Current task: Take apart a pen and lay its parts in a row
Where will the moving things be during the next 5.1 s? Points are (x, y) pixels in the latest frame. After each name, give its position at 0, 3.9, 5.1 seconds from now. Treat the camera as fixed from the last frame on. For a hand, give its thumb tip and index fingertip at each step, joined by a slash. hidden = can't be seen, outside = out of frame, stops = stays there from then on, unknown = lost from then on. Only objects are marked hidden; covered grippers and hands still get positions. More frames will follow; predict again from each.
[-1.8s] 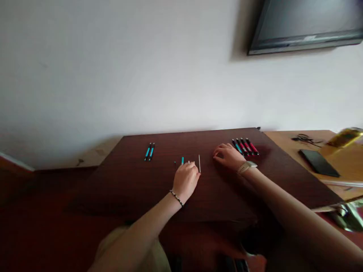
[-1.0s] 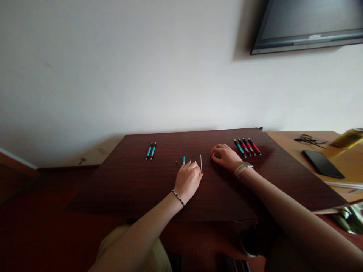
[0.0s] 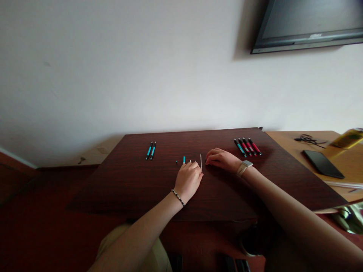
black pen grip section: hidden (182, 182) (199, 169)
left hand: (202, 174)/(200, 177) (201, 159)/(217, 170) (198, 172)/(197, 170)
right hand: (209, 163)/(207, 166) (191, 184)/(185, 179) (207, 173)/(204, 169)

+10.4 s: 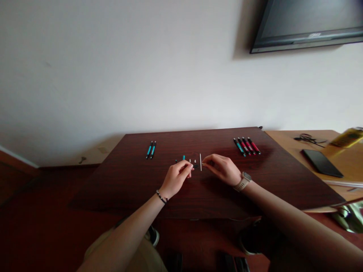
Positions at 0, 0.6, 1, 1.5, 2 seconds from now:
small metal pen tip: (202, 164) (217, 158) (219, 158) stops
right hand: (206, 166)/(205, 165) (220, 159)/(218, 158) (222, 160)/(220, 159) (217, 155)/(214, 153) (198, 175)/(195, 161)

